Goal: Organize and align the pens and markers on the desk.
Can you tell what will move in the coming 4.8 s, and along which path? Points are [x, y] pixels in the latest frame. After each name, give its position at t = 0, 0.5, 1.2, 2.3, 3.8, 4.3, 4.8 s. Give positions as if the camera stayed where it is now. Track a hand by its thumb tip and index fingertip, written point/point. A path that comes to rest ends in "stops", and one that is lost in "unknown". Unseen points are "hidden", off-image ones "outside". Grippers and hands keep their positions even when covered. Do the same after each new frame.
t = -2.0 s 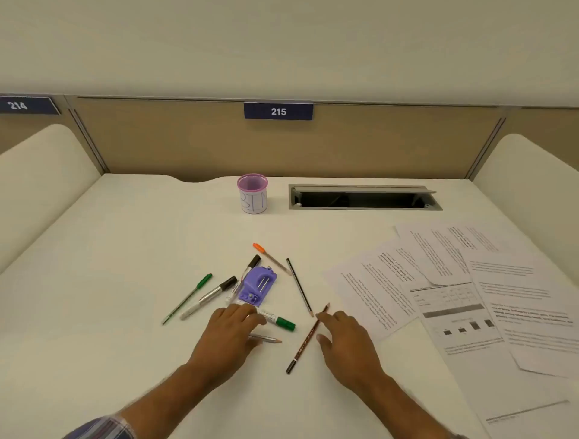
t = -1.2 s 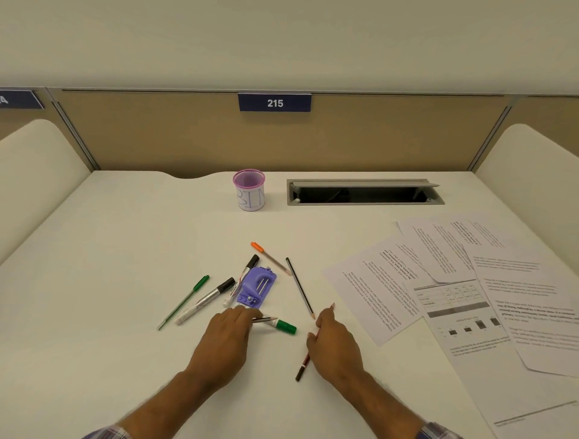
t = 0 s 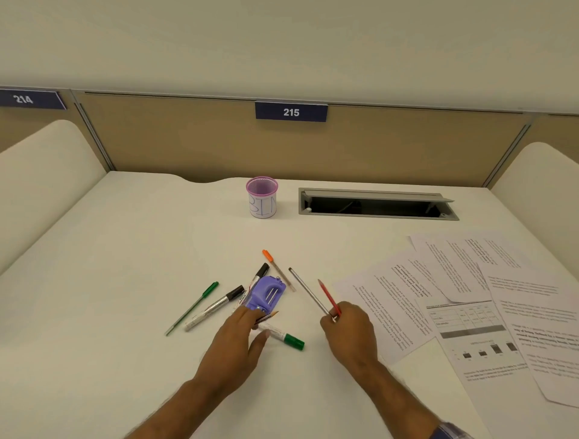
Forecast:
red pencil: [337, 309] [349, 300] [329, 312] [188, 317] [145, 279] stops
black striped pencil: [310, 292] [307, 304] [280, 277] hidden [150, 284] stops
short silver pencil: [262, 320] [281, 284] hidden hidden hidden [138, 292] [140, 291]
green-capped marker: [276, 333] [276, 333] [276, 333] [235, 385] [170, 289] [161, 289] [153, 289]
left hand: [268, 330]/[270, 315] [294, 316]/[287, 276] [279, 302]/[292, 307] [193, 315]/[207, 321] [151, 284]/[148, 274] [136, 331]/[137, 288] [141, 318]/[143, 285]
right hand: [326, 313]/[331, 319] [333, 305]/[331, 314] [322, 294]/[311, 285] [237, 389]/[234, 371] [185, 277]/[170, 277] [164, 294]/[174, 274] [148, 295]/[155, 279]

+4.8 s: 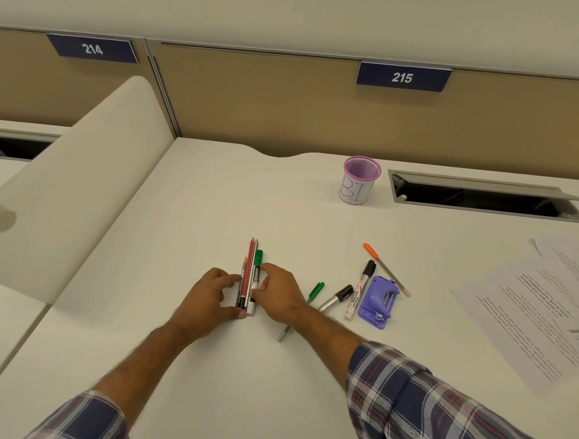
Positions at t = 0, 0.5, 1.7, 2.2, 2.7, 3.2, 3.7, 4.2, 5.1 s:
black-capped marker: [327, 305] [327, 305] [331, 309] [315, 291] [295, 278] [215, 266] [221, 270] [217, 282] [226, 269]
black-capped marker: [360, 290] [360, 290] [362, 288] [350, 296] [302, 274] [221, 265] [227, 268] [225, 274] [234, 272]
left hand: [247, 313]/[241, 274] [247, 313]/[242, 270] [333, 312]/[326, 300] [314, 294]/[320, 300] [306, 280]/[308, 291] [220, 269]/[221, 272] [230, 276]/[219, 280] [213, 276]/[216, 264] [227, 308]/[229, 264]
right hand: [253, 289]/[255, 270] [249, 283]/[251, 270] [350, 304]/[356, 296] [338, 320]/[348, 308] [296, 306]/[300, 293] [264, 293]/[268, 269] [244, 299]/[253, 284] [245, 302]/[250, 278] [237, 300]/[251, 276]

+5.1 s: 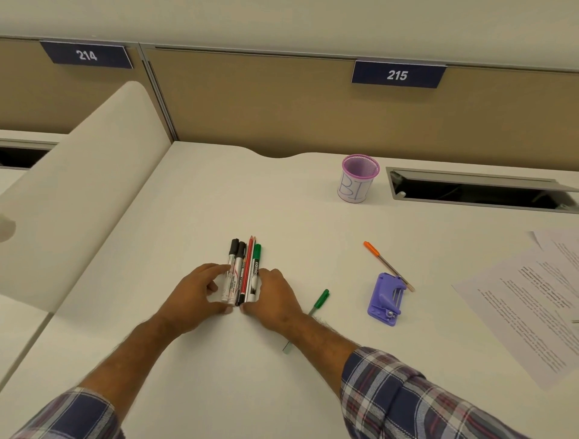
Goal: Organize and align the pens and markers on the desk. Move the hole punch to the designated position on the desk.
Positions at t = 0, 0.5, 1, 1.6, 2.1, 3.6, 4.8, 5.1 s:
green pen: [307, 320] [307, 320] [303, 311] [309, 305] [301, 298] [260, 276] stops
orange pen: [389, 266] [389, 266] [386, 263] [369, 244] [305, 297] [265, 276] stops
purple hole punch: [386, 299] [386, 299] [386, 299] [386, 299] [386, 299] [386, 299] [404, 312] [438, 306]
left hand: [231, 310]/[231, 267] [271, 313]/[265, 283] [300, 309]/[302, 303] [305, 305]/[311, 303] [299, 292]/[306, 288] [265, 307]/[238, 271] [378, 301]/[354, 274] [415, 280]/[390, 248]
right hand: [240, 303]/[254, 278] [295, 277]/[301, 264] [383, 255]/[388, 250] [366, 239]/[365, 242] [307, 289]/[300, 290] [275, 276]/[267, 270] [391, 327]/[399, 277] [423, 319]/[436, 272]

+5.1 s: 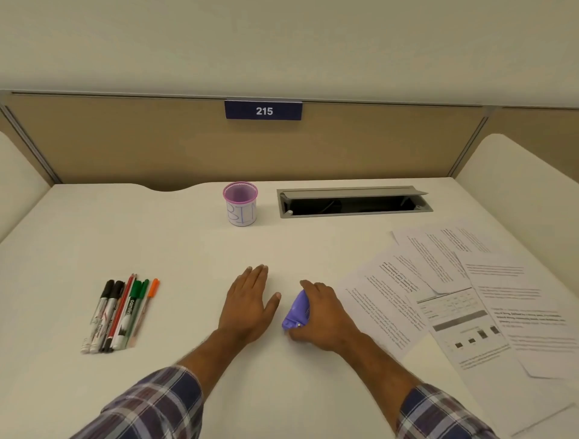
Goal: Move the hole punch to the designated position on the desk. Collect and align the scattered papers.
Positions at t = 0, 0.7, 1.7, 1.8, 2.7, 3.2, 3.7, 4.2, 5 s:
purple hole punch: [299, 311] [327, 255] [312, 216] [313, 216] [319, 219] stops
printed text sheet: [391, 299] [391, 299] [391, 299] [391, 299] [391, 299] [391, 299] [359, 292] [341, 308] [331, 320]
sheet with table and bar chart: [484, 356] [484, 356] [484, 356] [484, 356] [484, 356] [489, 355] [452, 351] [434, 343] [418, 357]
left hand: [277, 291]/[264, 265] [304, 274]/[288, 248] [302, 274]/[287, 248] [302, 274]/[287, 248] [301, 276]/[289, 260] [359, 313]/[356, 294] [374, 341]/[358, 308] [376, 363]/[347, 331] [374, 383]/[340, 352]
right hand: [287, 326]/[302, 280] [313, 267]/[335, 237] [295, 221]/[326, 208] [298, 222]/[329, 207] [389, 296]/[399, 283] [425, 336]/[438, 322] [403, 334]/[409, 308] [408, 322]/[410, 300] [423, 360]/[470, 362]

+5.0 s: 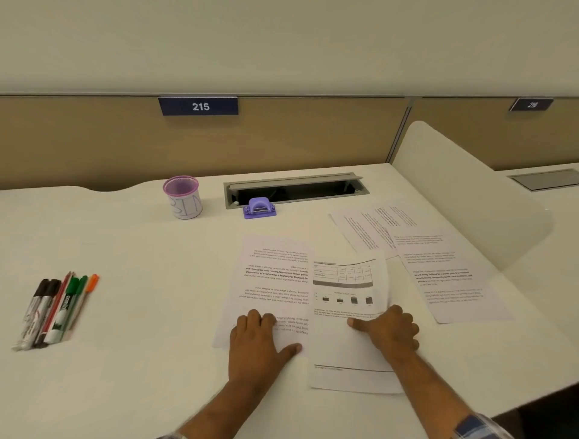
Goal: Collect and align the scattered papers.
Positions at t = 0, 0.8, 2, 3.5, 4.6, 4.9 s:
printed text sheet: [269, 295] [265, 291] [262, 245] [334, 330] [322, 351] [322, 350]
sheet with table and bar chart: [352, 321] [361, 290] [355, 222] [333, 245] [313, 284] [312, 281]
printed text sheet: [443, 273] [443, 273] [443, 273] [443, 273] [432, 269] [432, 269]
left hand: [300, 342]/[274, 322] [303, 344]/[270, 303] [224, 227]/[237, 217] [296, 252]/[272, 248] [281, 289]/[277, 277] [282, 285]/[278, 275]
right hand: [347, 320]/[389, 317] [392, 288]/[389, 291] [390, 213]/[383, 210] [360, 233]/[361, 226] [415, 281]/[432, 278] [415, 279]/[423, 275]

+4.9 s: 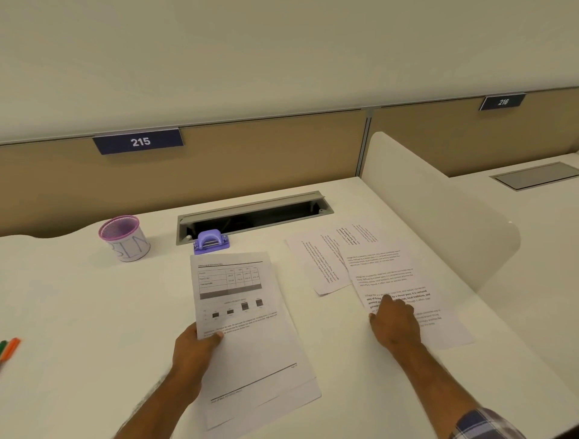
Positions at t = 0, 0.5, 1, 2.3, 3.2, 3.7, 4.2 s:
sheet with table and bar chart: [245, 330] [246, 331] [245, 330] [246, 332] [206, 310] [216, 279] [213, 297]
printed text sheet: [403, 293] [392, 291] [370, 261] [309, 259] [264, 338] [273, 335] [268, 359]
printed text sheet: [333, 253] [333, 253] [333, 253] [316, 233] [234, 271] [251, 265] [250, 272]
left hand: [219, 334]/[218, 321] [223, 334]/[222, 322] [222, 334]/[221, 323] [222, 334]/[221, 322] [217, 317]/[232, 326] [235, 334]/[231, 337] [235, 334]/[232, 336]
right hand: [375, 312]/[385, 305] [381, 310]/[385, 291] [372, 271]/[371, 275] [313, 283]/[311, 280] [314, 345]/[300, 343] [268, 326]/[264, 297] [235, 321]/[233, 306]

